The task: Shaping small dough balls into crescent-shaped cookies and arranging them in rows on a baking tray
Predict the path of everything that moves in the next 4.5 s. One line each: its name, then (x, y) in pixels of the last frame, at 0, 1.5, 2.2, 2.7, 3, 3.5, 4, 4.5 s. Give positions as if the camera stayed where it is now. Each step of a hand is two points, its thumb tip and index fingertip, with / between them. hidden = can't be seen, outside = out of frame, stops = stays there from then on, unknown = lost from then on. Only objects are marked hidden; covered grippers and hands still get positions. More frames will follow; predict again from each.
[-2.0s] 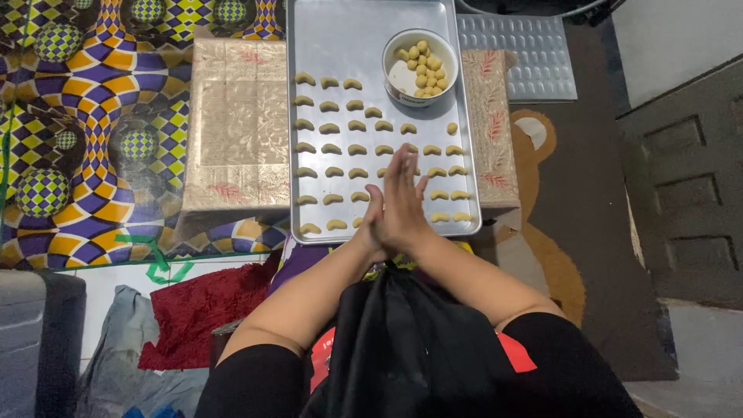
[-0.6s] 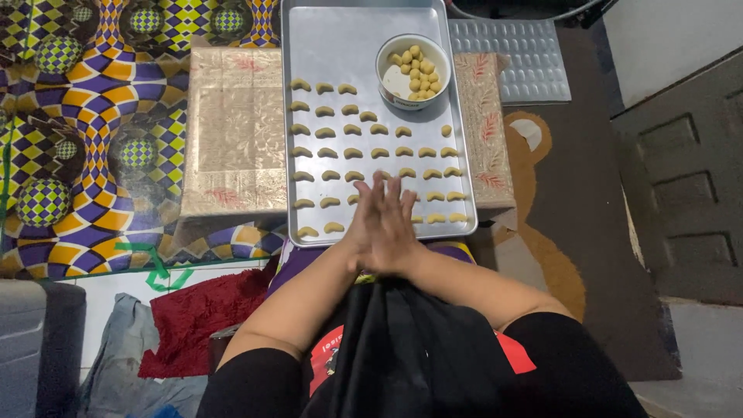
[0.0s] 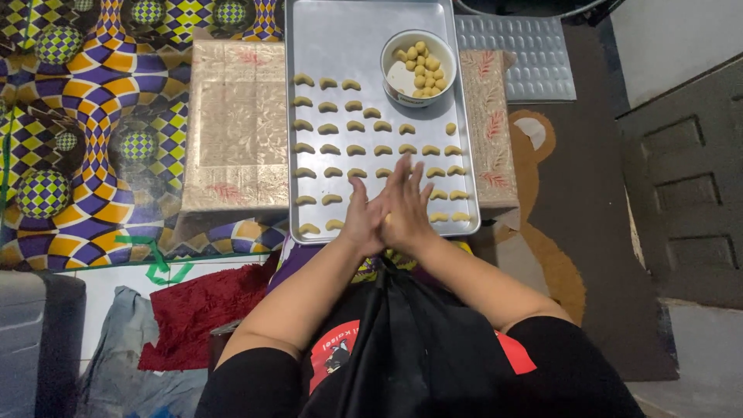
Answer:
left hand: (342, 168)/(405, 164) (349, 170)/(390, 182) (351, 171)/(391, 172) (354, 168)/(386, 172) (365, 175)/(414, 191) (359, 160)/(410, 168) (342, 171)/(396, 169) (345, 180)/(397, 162)
right hand: (371, 210)/(404, 160) (381, 212)/(369, 210) (373, 213)/(376, 213) (355, 225)/(355, 183) (384, 198)/(400, 140) (364, 229)/(392, 161) (361, 268)/(379, 182) (377, 222)/(419, 145)

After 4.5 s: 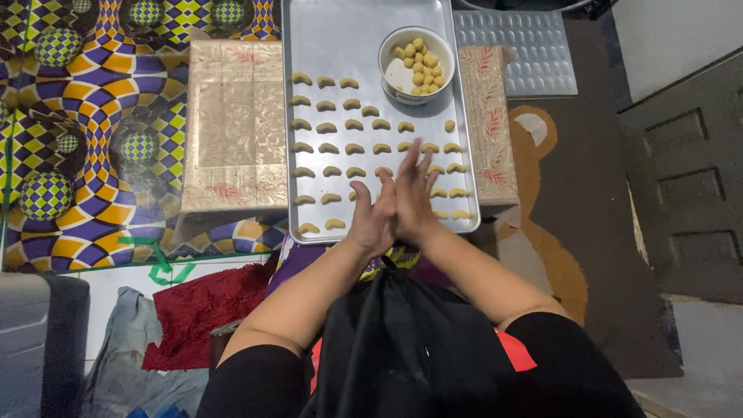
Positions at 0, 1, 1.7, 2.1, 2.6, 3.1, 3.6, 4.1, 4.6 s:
left hand: (343, 180)/(396, 161) (342, 194)/(401, 156) (343, 187)/(389, 177) (372, 181)/(393, 181) (364, 188)/(398, 187) (350, 182)/(394, 175) (343, 183)/(390, 181) (345, 182)/(404, 195) (347, 183)/(392, 195)
right hand: (376, 221)/(417, 144) (363, 243)/(394, 166) (390, 226)/(391, 212) (395, 228)/(395, 215) (380, 224)/(378, 221) (356, 220)/(366, 177) (352, 271)/(369, 193) (372, 214)/(389, 164) (384, 223)/(377, 220)

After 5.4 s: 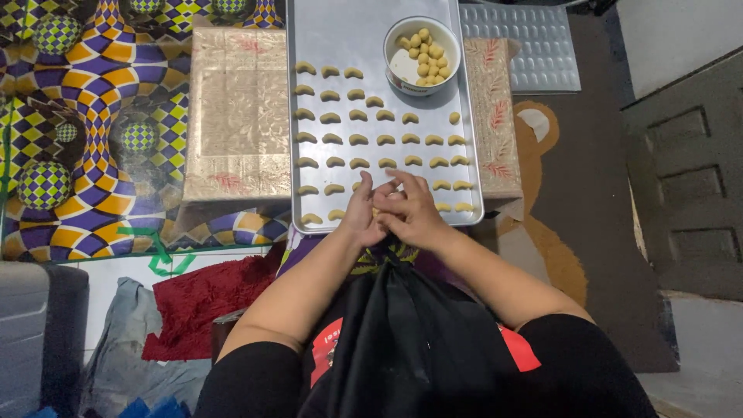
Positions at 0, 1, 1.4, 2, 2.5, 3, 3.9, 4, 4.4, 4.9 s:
small yellow dough piece shaped into a crescent: (377, 216) hidden hidden hidden hidden (391, 200) (402, 195) (402, 190) (438, 123) (431, 117)
small yellow dough ball shaped into a crescent: (454, 117) (454, 117) (454, 117) (454, 117) (454, 117) (454, 117) (454, 117) (454, 117) (454, 117) (435, 135)
left hand: (360, 177)/(398, 183) (349, 162)/(408, 188) (345, 170)/(402, 162) (347, 168)/(401, 155) (344, 174)/(412, 168) (346, 172)/(398, 164) (379, 161)/(380, 158) (374, 160)/(374, 157) (362, 154)/(360, 158) (370, 153)/(361, 155)
right hand: (375, 216)/(373, 205) (379, 188)/(408, 146) (385, 178)/(416, 138) (366, 252)/(390, 168) (370, 202)/(412, 136) (385, 213)/(388, 191) (398, 205)/(396, 193) (400, 200)/(398, 187) (439, 131)/(440, 123) (430, 129)/(431, 120)

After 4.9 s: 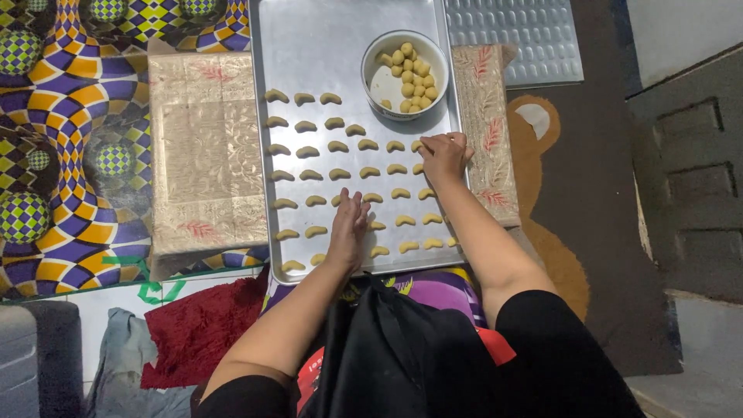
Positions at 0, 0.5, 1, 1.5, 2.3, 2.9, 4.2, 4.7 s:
small yellow dough ball shaped into a crescent: (421, 166) (397, 193) (373, 218) hidden hidden hidden hidden hidden
left hand: (350, 196)/(343, 189) (358, 198)/(354, 192) (350, 189)/(373, 193) (317, 204)/(369, 200) (323, 217)/(392, 204) (338, 228)/(382, 196) (322, 238)/(383, 195) (329, 237)/(375, 200)
right hand: (419, 150)/(420, 140) (437, 147)/(438, 136) (373, 223)/(372, 208) (343, 297)/(343, 223) (358, 257)/(376, 201) (356, 270)/(383, 199) (349, 251)/(377, 194) (375, 226)/(416, 179)

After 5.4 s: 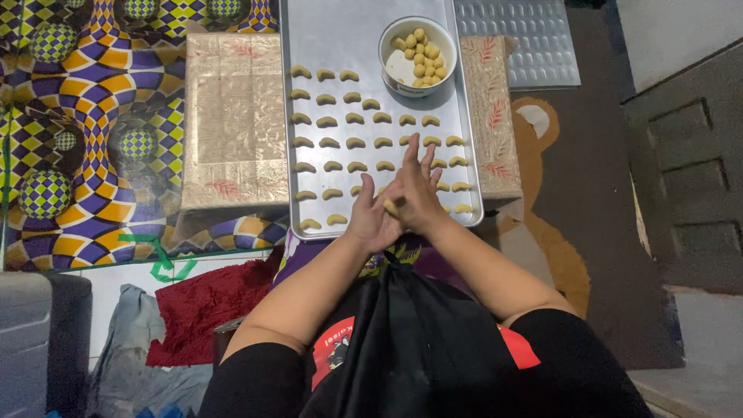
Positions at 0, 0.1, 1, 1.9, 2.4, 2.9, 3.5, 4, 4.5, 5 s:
small yellow dough ball shaped into a crescent: (391, 207) (390, 206) (393, 208) (420, 171) (446, 128) (444, 128) (445, 130) (392, 177) (408, 157) (447, 125)
left hand: (352, 164)/(410, 169) (344, 170)/(399, 169) (365, 172)/(378, 164) (360, 168)/(358, 162) (353, 162)/(355, 164) (354, 162)/(358, 166) (368, 163)/(370, 162) (382, 147)/(397, 153) (358, 143)/(386, 152) (358, 155)/(380, 161)
right hand: (373, 200)/(420, 136) (410, 198)/(412, 129) (396, 212)/(392, 197) (421, 175)/(423, 168) (447, 129)/(449, 121) (448, 132)/(450, 119) (449, 133)/(448, 124) (397, 177)/(394, 169) (412, 159)/(412, 153) (447, 126)/(451, 120)

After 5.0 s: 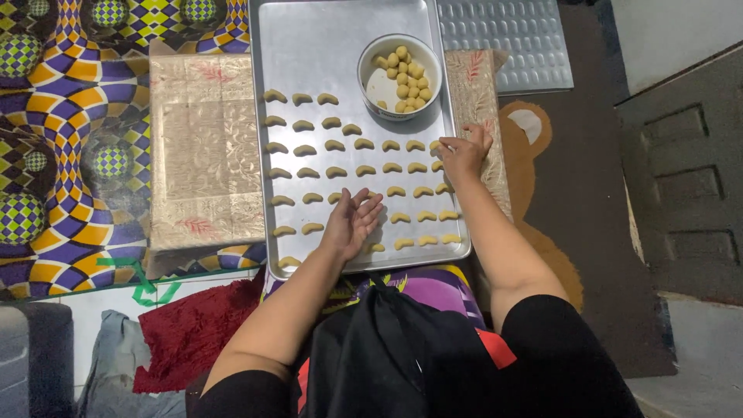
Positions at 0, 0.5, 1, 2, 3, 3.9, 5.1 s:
left hand: (341, 186)/(365, 188) (341, 189)/(364, 189) (345, 192)/(363, 192) (340, 193)/(357, 192) (339, 193)/(353, 191) (332, 192)/(346, 190) (249, 206)/(253, 195)
right hand: (436, 146)/(440, 139) (441, 152)/(447, 139) (436, 148)/(443, 139) (416, 147)/(418, 134) (410, 147)/(412, 139) (363, 150)/(366, 135) (467, 191)/(467, 182)

